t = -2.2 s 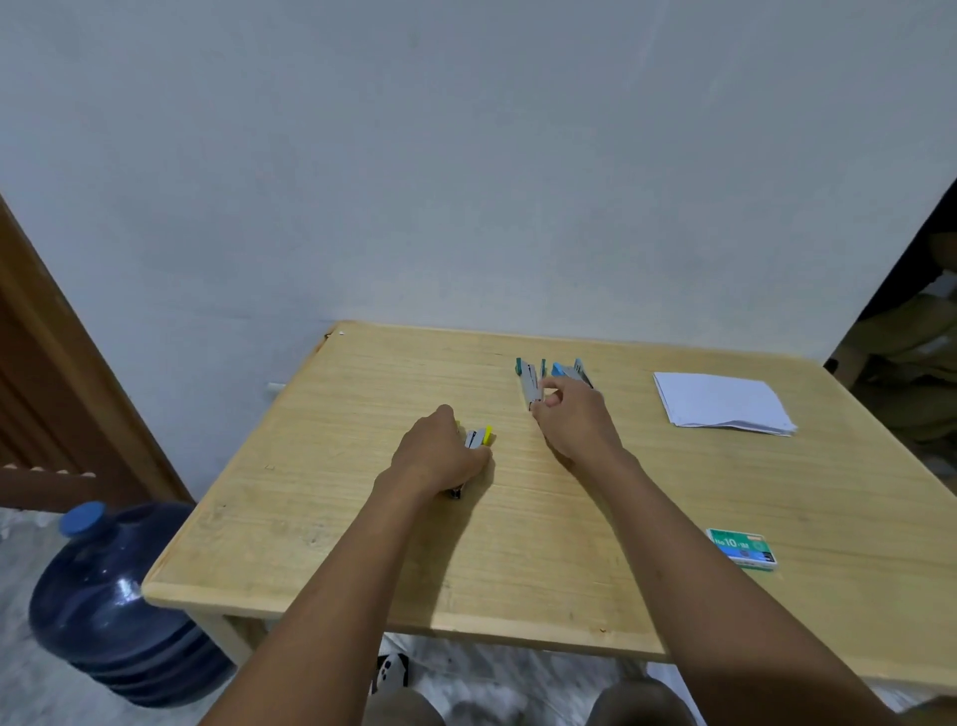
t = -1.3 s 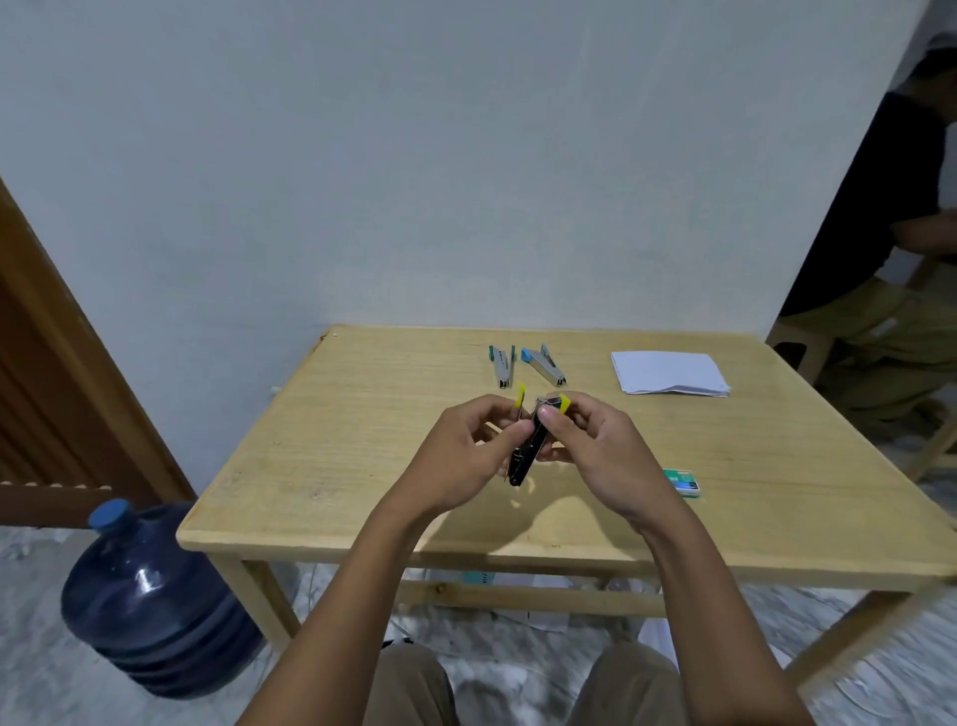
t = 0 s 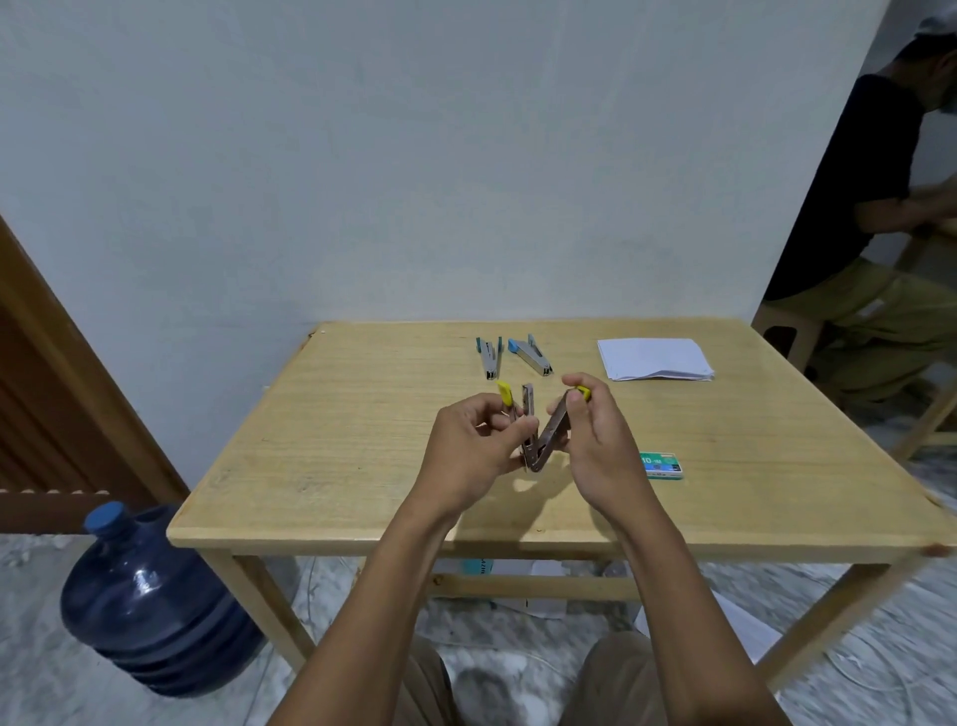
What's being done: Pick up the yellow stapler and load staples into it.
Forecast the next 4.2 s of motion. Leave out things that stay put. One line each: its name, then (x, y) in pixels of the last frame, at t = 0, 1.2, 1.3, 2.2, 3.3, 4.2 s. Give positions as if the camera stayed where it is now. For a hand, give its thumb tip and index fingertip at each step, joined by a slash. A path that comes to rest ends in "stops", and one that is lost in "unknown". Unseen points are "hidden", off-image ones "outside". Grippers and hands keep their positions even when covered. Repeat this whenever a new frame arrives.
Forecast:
yellow stapler: (541, 431) (491, 456) (489, 459) (487, 467) (483, 472) (463, 458)
left hand: (532, 421)/(521, 422) (477, 378)/(513, 390) (477, 378)/(513, 392) (475, 394)/(510, 412) (482, 399)/(505, 422) (464, 385)/(477, 416)
right hand: (571, 386)/(556, 374) (489, 392)/(475, 372) (485, 390)/(473, 373) (494, 412)/(494, 411) (490, 419)/(487, 415) (487, 413)/(473, 424)

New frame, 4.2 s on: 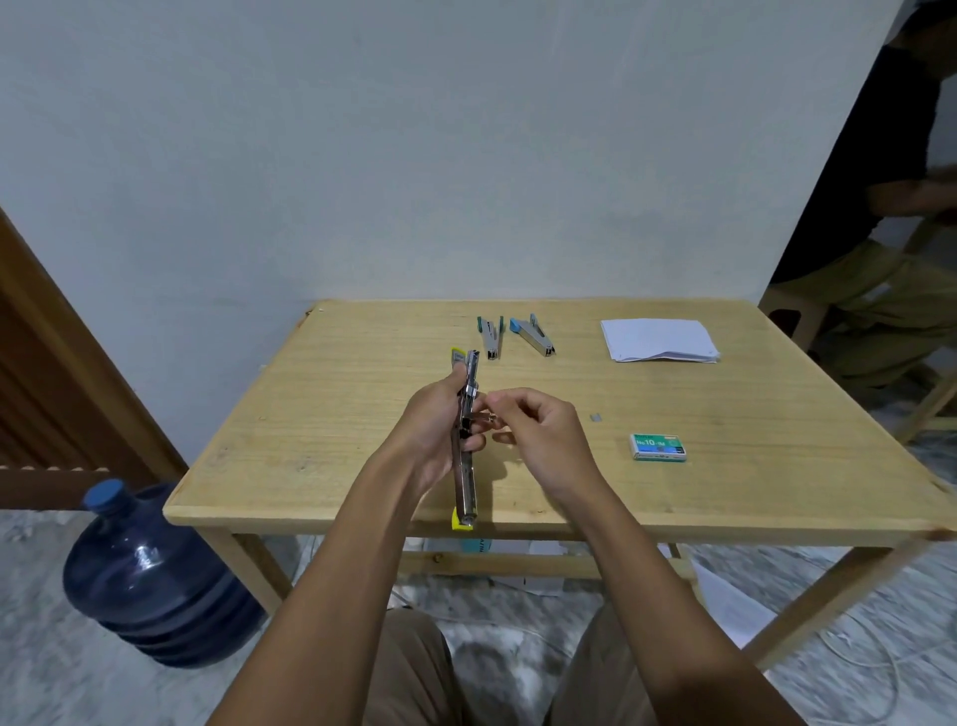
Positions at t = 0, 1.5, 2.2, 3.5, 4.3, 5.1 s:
yellow stapler: (464, 439) (472, 424) (462, 431) (458, 438) (485, 450) (485, 459)
left hand: (465, 364)/(479, 396) (508, 352)/(502, 384) (496, 367)/(497, 399) (501, 383)/(507, 418) (504, 387)/(512, 415) (513, 400)/(505, 432)
right hand: (489, 393)/(475, 404) (523, 403)/(510, 387) (481, 404)/(484, 396) (488, 420)/(491, 426) (586, 409)/(586, 406) (640, 396)/(630, 396)

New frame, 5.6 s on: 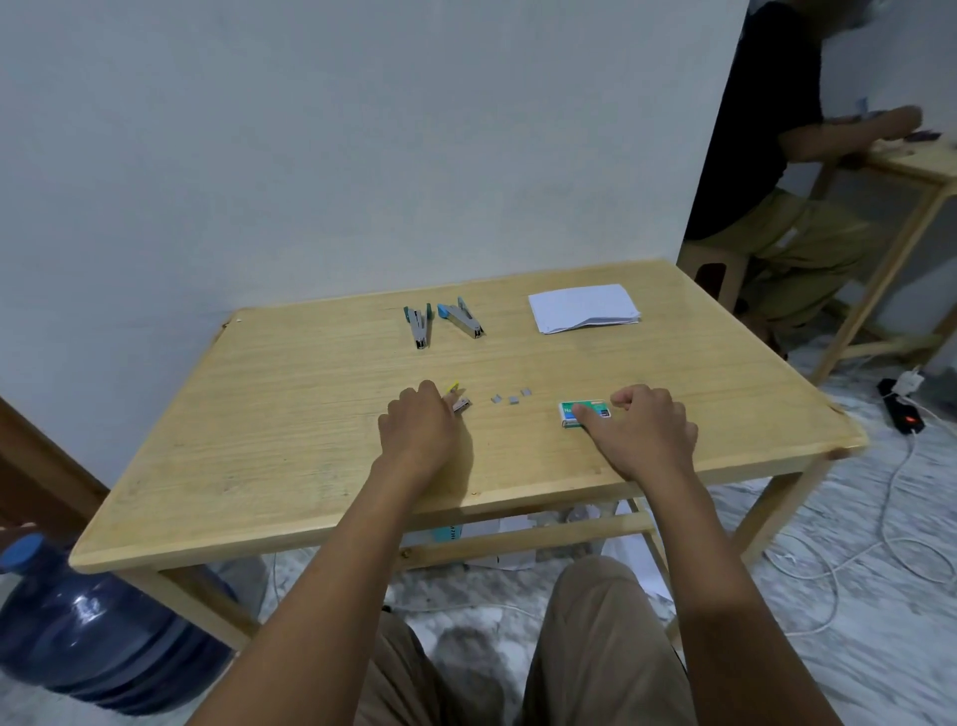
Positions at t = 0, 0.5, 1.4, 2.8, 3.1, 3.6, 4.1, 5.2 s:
yellow stapler: (449, 404) (422, 441) (422, 441) (422, 441) (422, 441) (422, 441) (422, 441) hidden
green and blue staple box: (585, 412) (582, 412) (583, 409) (560, 415) (561, 416) (576, 412) (585, 411) (584, 419)
strip of staples: hidden hidden hidden hidden hidden (571, 373) (609, 385) (600, 371)
left hand: (446, 389)/(433, 404) (567, 436)/(548, 392) (547, 421)/(546, 407) (547, 419)/(543, 405) (549, 419)/(543, 405) (548, 419)/(543, 402) (555, 418)/(553, 413) (503, 372)/(489, 346)
right hand: (579, 400)/(612, 397) (577, 401)/(601, 409) (589, 419)/(588, 395) (552, 414)/(548, 413) (552, 413)/(552, 416) (575, 372)/(569, 379) (611, 386)/(613, 371) (603, 373)/(600, 366)

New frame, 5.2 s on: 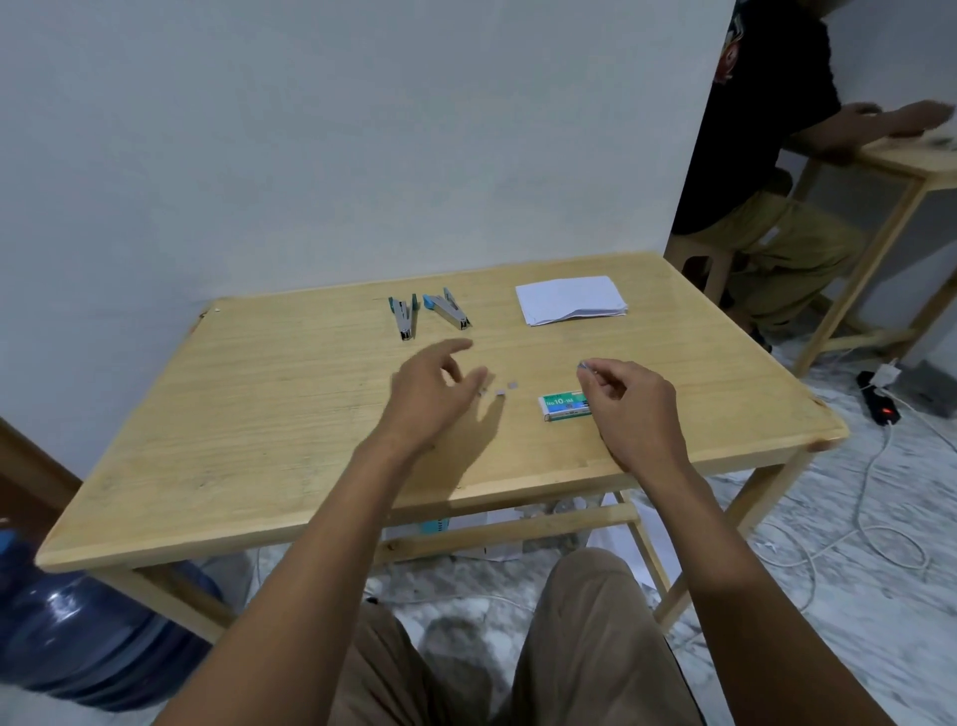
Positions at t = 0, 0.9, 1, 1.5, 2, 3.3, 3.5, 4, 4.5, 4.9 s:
strip of staples: (583, 364) (492, 382) (468, 377) (413, 384) (413, 387) hidden hidden hidden hidden hidden
left hand: (485, 365)/(472, 338) (419, 386)/(421, 397) (419, 380)/(423, 391) (408, 390)/(434, 389) (408, 394)/(441, 385) (414, 406)/(442, 405) (416, 407)/(444, 409) (416, 409)/(443, 413) (415, 412)/(439, 413) (409, 404)/(432, 411)
right hand: (586, 366)/(584, 359) (494, 374)/(493, 371) (471, 375)/(472, 362) (420, 393)/(412, 385) (418, 392)/(409, 388) (443, 405)/(428, 378) (440, 412)/(430, 379) (437, 406)/(434, 385) (435, 401)/(431, 388) (423, 415)/(421, 405)

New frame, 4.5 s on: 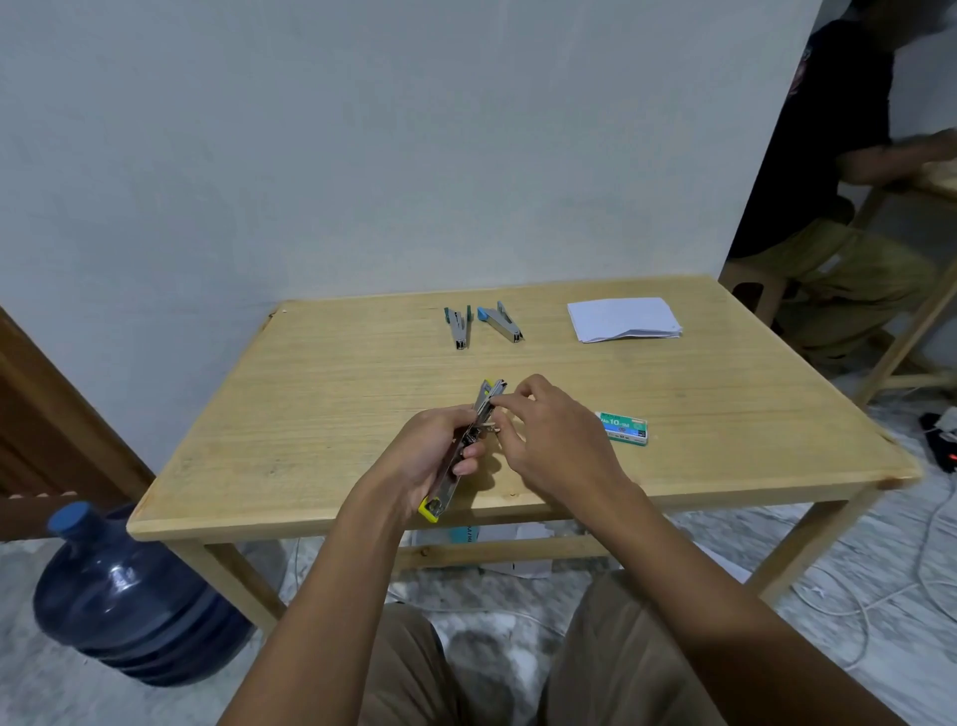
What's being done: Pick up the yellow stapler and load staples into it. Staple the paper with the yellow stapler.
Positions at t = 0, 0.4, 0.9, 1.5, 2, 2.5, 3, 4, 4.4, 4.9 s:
yellow stapler: (465, 448) (463, 443) (469, 441) (472, 449) (471, 439) (463, 420) (503, 402) (537, 409) (654, 371) (705, 346)
left hand: (476, 418)/(498, 420) (470, 410)/(492, 418) (474, 415)/(499, 415) (487, 420)/(508, 419) (474, 403)/(487, 404) (457, 385)/(471, 383) (490, 412)/(517, 401) (510, 411)/(530, 424) (549, 342)/(551, 349) (625, 322)/(599, 286)
right hand: (498, 408)/(493, 395) (487, 421)/(485, 410) (494, 405)/(490, 389) (504, 405)/(496, 403) (487, 441)/(488, 421) (463, 496)/(465, 452) (510, 369)/(521, 332) (552, 348)/(518, 366) (638, 312)/(618, 345) (676, 318)/(684, 342)

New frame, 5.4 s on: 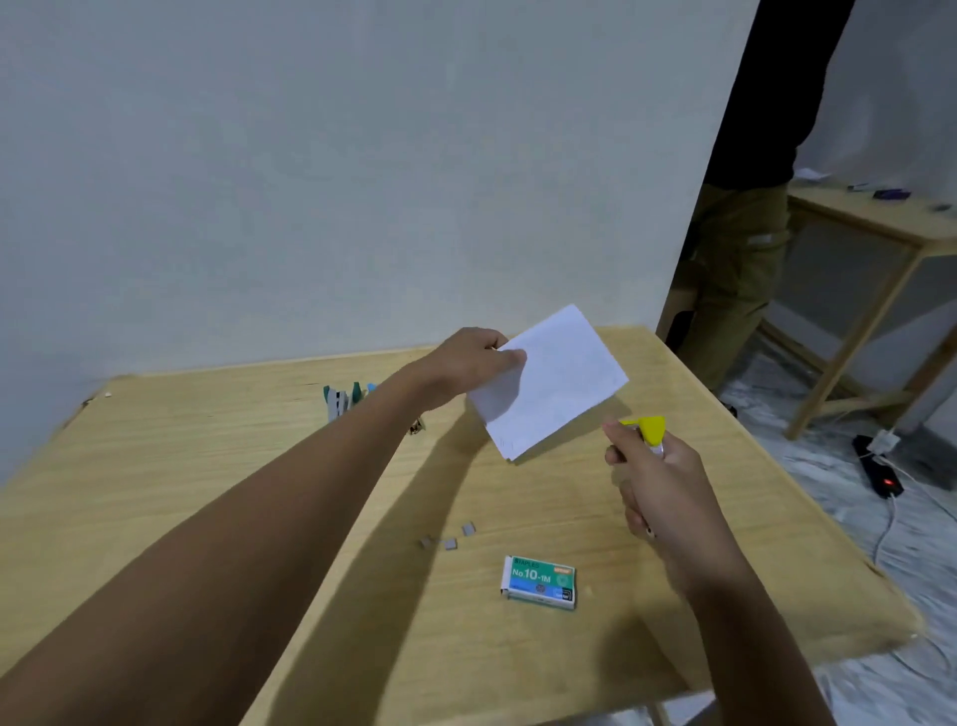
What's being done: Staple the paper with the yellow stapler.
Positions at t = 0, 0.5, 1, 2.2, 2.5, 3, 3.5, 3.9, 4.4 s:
yellow stapler: (648, 457) (511, 429) (442, 463) (386, 516) (376, 530) (373, 538) (425, 499) (397, 525) (417, 500)
folded white paper: (547, 380) (395, 401) (290, 467) (204, 473) (192, 486) (199, 486) (224, 533) (217, 553) (253, 636)
left hand: (521, 352)/(502, 366) (369, 343)/(380, 388) (254, 380)/(265, 423) (223, 454)/(252, 419) (218, 462)/(245, 425) (196, 464)/(242, 440) (267, 510)/(280, 474) (252, 484)/(292, 463) (312, 559)/(337, 527)
right hand: (608, 413)/(610, 453) (455, 382)/(467, 406) (368, 416)/(398, 429) (309, 463)/(337, 487) (294, 497)/(323, 522) (296, 509)/(310, 526) (338, 454)/(351, 493) (324, 532)/(342, 535) (341, 487)/(348, 512)

